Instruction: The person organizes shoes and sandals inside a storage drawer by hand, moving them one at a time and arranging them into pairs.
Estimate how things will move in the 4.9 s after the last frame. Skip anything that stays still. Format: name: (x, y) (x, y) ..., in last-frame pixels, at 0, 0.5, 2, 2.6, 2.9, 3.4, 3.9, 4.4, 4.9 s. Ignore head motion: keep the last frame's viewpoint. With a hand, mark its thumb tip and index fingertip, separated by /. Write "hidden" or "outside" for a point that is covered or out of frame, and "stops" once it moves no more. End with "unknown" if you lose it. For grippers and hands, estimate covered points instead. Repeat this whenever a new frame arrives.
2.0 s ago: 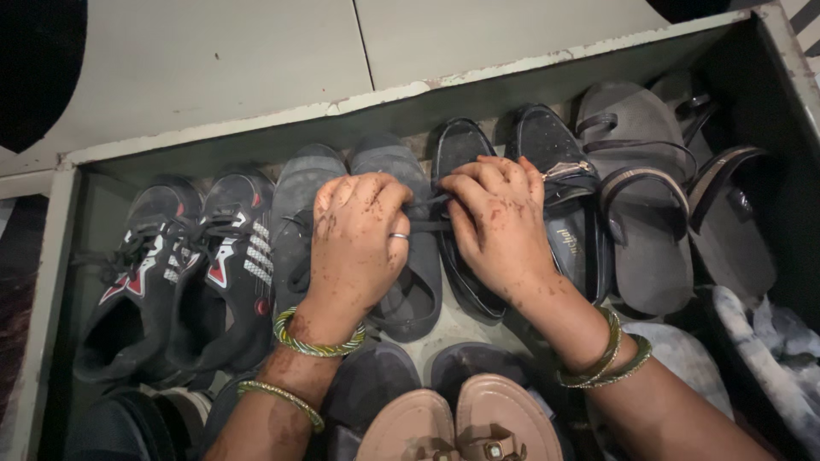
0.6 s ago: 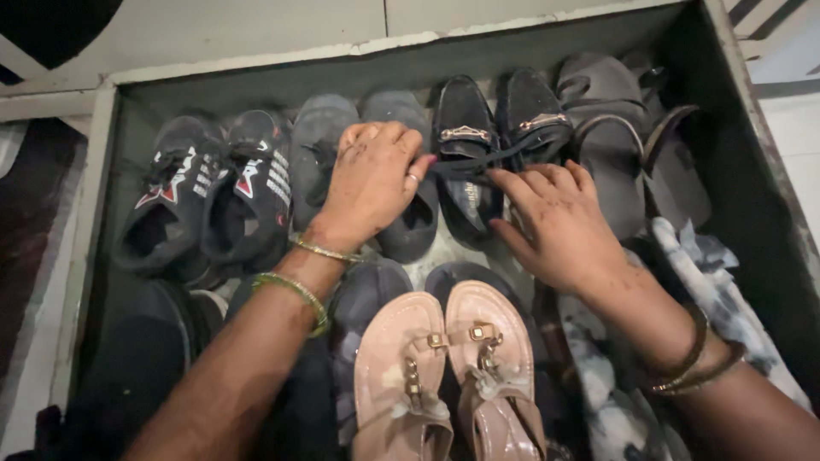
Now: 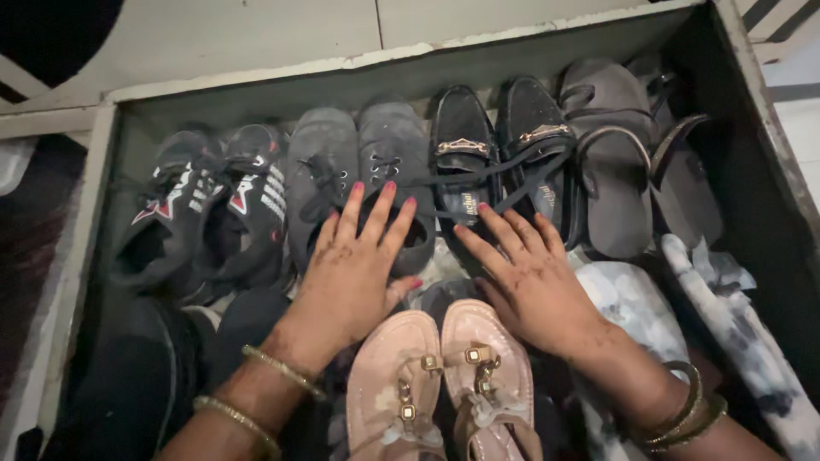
tan sandal with gold studs: (395, 391) (395, 391) (395, 391) (400, 408) (393, 405) (391, 398) (387, 394) (388, 359) (388, 359)
tan sandal with gold studs: (488, 382) (488, 382) (488, 382) (492, 390) (488, 386) (483, 380) (487, 378) (477, 344) (477, 344)
left hand: (417, 283)/(412, 197) (416, 297)/(401, 217) (401, 271)/(396, 247) (435, 348)/(433, 316) (450, 350)/(444, 307) (427, 332)/(438, 311) (432, 349)/(408, 333) (419, 243)/(404, 208) (402, 164)/(370, 140)
right hand: (481, 285)/(460, 228) (479, 285)/(462, 227) (465, 339)/(453, 290) (474, 333)/(462, 304) (477, 333)/(467, 300) (478, 321)/(471, 304) (485, 323)/(481, 298) (533, 225)/(539, 188) (538, 145)/(562, 113)

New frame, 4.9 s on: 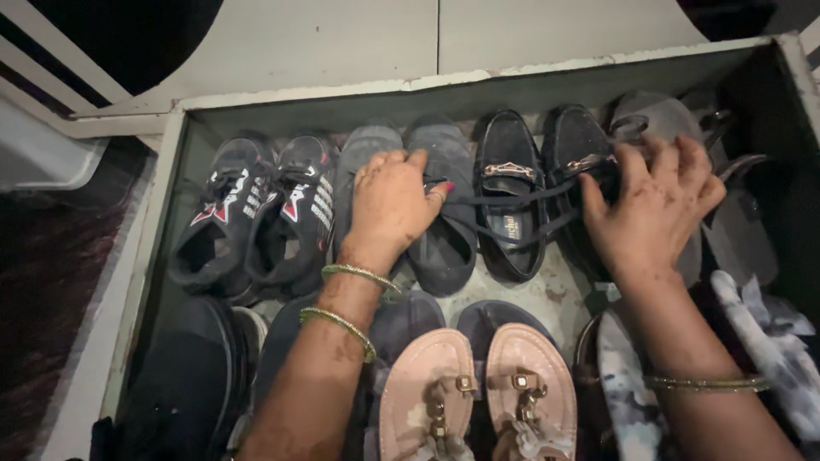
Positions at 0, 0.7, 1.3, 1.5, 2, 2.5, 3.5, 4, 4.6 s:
dark gray toe-loop sandal: (656, 128) (656, 128) (630, 170) (631, 161) (653, 153) (647, 179) (563, 164) (538, 180) (536, 178)
left hand: (447, 193)/(417, 166) (455, 191)/(443, 165) (507, 249)/(501, 199) (538, 229)/(530, 176) (584, 216)/(570, 161) (563, 207)/(568, 171) (557, 174)/(543, 145) (552, 164)/(537, 122) (544, 162)/(544, 123)
right hand: (590, 185)/(619, 156) (613, 220)/(665, 152) (626, 201)/(677, 134) (609, 211)/(662, 129) (613, 198)/(679, 127) (646, 189)/(723, 127) (639, 128)/(631, 120) (621, 177)/(647, 126) (598, 211)/(613, 177)

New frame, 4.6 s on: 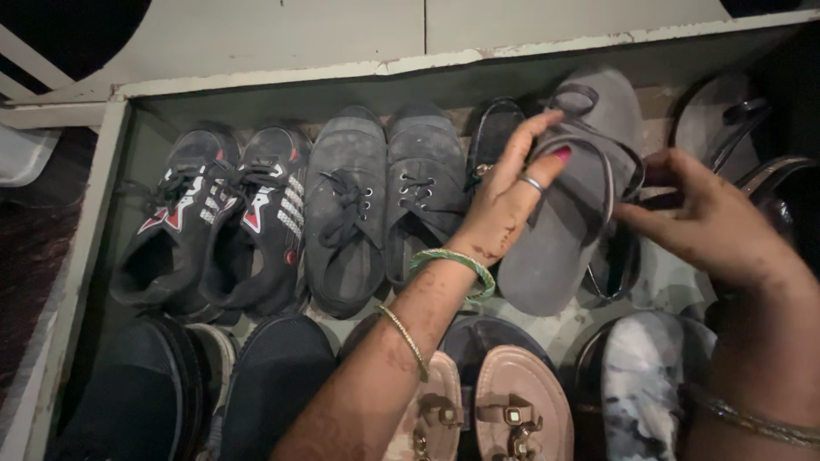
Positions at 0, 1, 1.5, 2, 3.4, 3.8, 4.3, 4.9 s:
dark gray toe-loop sandal: (573, 192) (589, 181) (605, 184) (730, 167) (699, 197) (691, 190) (693, 211) (693, 211)
black loafer with metal buckle: (491, 160) (491, 160) (491, 160) (491, 160) (491, 160) (491, 160) (531, 185) (525, 208)
black loafer with metal buckle: (612, 262) (612, 262) (612, 262) (612, 262) (612, 262) (612, 262) (612, 262) (602, 184)
left hand: (565, 162)/(563, 116) (540, 144)/(555, 113) (564, 156)/(563, 118) (611, 211)/(580, 131) (600, 204)/(580, 136) (603, 204)/(585, 136) (532, 177)/(537, 145) (516, 214)/(525, 151)
right hand: (619, 214)/(635, 175) (650, 152)/(670, 132) (647, 170)/(656, 126) (767, 161)/(782, 128) (761, 175)/(767, 141) (741, 158)/(751, 145) (586, 201)/(596, 146) (534, 220)/(545, 173)

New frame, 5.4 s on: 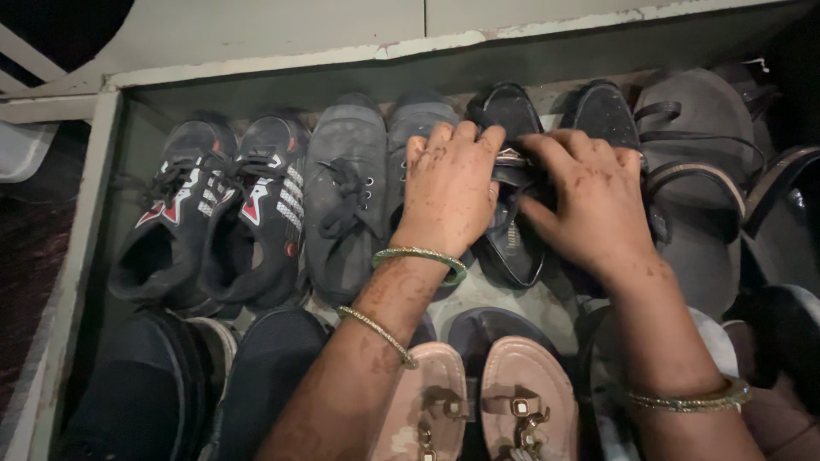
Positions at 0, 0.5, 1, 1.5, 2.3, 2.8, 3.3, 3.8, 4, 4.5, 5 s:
gray canvas lace-up shoe: (415, 186) (415, 186) (415, 186) (415, 186) (415, 186) (423, 194) (429, 198) (431, 197) (430, 197) (432, 197) (440, 194)
left hand: (492, 189)/(497, 137) (493, 186)/(489, 147) (491, 175)/(498, 139) (494, 180)/(494, 142) (517, 179)/(524, 141) (460, 223)/(471, 151) (428, 234)/(465, 154) (412, 189)/(455, 153) (419, 177)/(450, 154) (406, 148)/(436, 135) (426, 170)/(445, 147)
right hand: (524, 204)/(525, 141) (533, 190)/(531, 150) (537, 190)/(522, 158) (541, 183)/(533, 154) (539, 177)/(537, 150) (517, 193)/(518, 150) (523, 182)/(520, 149) (527, 189)/(520, 150) (521, 196)/(521, 149) (551, 176)/(530, 141) (562, 180)/(531, 141)

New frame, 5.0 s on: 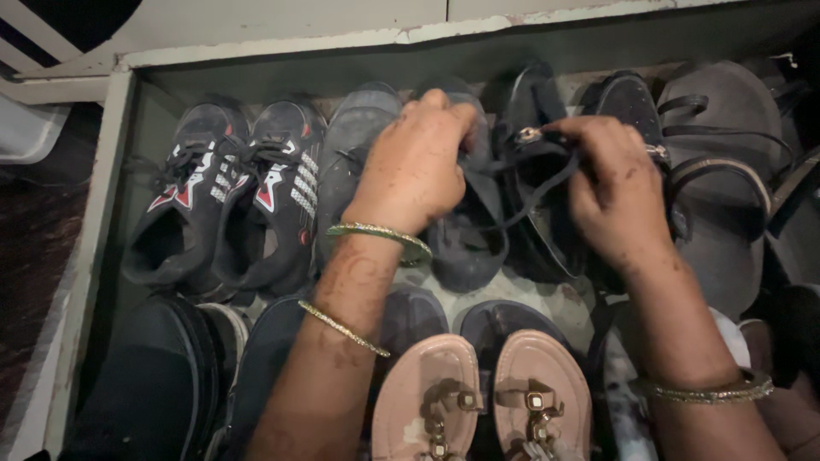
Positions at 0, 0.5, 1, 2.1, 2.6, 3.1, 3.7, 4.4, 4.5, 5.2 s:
black loafer with metal buckle: (539, 173) (531, 173) (524, 171) (537, 175) (535, 173) (537, 173) (541, 176) (533, 152) stops
black loafer with metal buckle: (628, 161) (628, 161) (628, 161) (623, 168) (617, 172) (618, 175) (622, 175) (620, 178) (628, 154) (628, 154)
gray canvas lace-up shoe: (461, 184) (452, 184) (447, 183) (442, 169) stops
left hand: (445, 159)/(466, 136) (434, 161)/(462, 115) (422, 161)/(443, 124) (509, 166)/(546, 136) (545, 180)/(569, 134) (538, 185)/(554, 153) (560, 174)/(550, 129) (588, 237)/(611, 177) (587, 232)/(611, 178) (578, 233)/(602, 170)
right hand: (586, 173)/(556, 132) (569, 176)/(529, 142) (555, 180)/(537, 138) (596, 175)/(581, 136) (612, 162)/(608, 126) (613, 180)/(615, 145) (674, 153)/(700, 131) (630, 149)/(668, 127) (640, 173)/(673, 129) (672, 142)/(695, 121)

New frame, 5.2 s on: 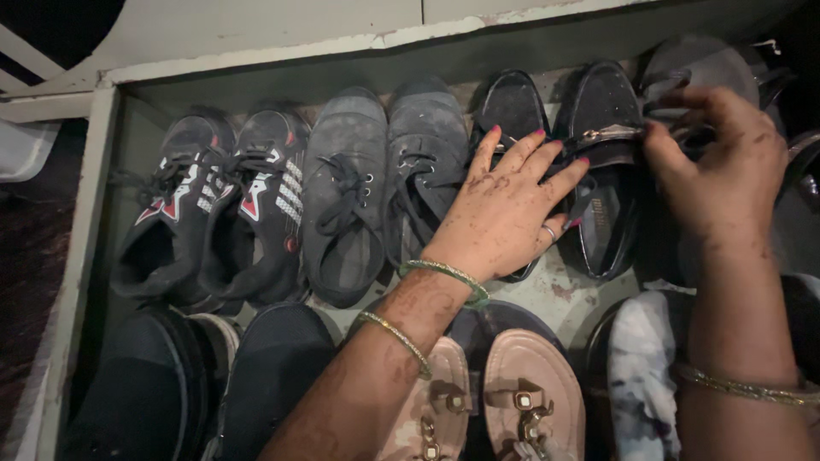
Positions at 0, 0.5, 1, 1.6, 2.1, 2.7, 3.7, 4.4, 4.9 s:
black loafer with metal buckle: (512, 147) (514, 165) (507, 170) (504, 171) (502, 172) (496, 171) (492, 149) stops
gray canvas lace-up shoe: (425, 172) (425, 172) (426, 182) (431, 181) (426, 182) (424, 183) (418, 154) stops
gray canvas lace-up shoe: (346, 195) (346, 195) (346, 195) (346, 195) (346, 195) (346, 195) (325, 194) (321, 206) (295, 197)
left hand: (561, 225)/(582, 161) (551, 173)/(555, 129) (482, 118)/(467, 108) (411, 179)/(433, 135) (392, 162)/(416, 137) (417, 162)/(418, 152) (349, 174)/(345, 152) (362, 200)/(356, 159) (344, 271)/(360, 172)
right hand: (652, 129)/(674, 106) (604, 149)/(631, 118) (498, 238)/(505, 158) (506, 204)/(497, 146) (503, 203)/(503, 144) (502, 206)/(500, 147) (445, 249)/(440, 173) (399, 270)/(374, 188) (363, 302)/(352, 227)

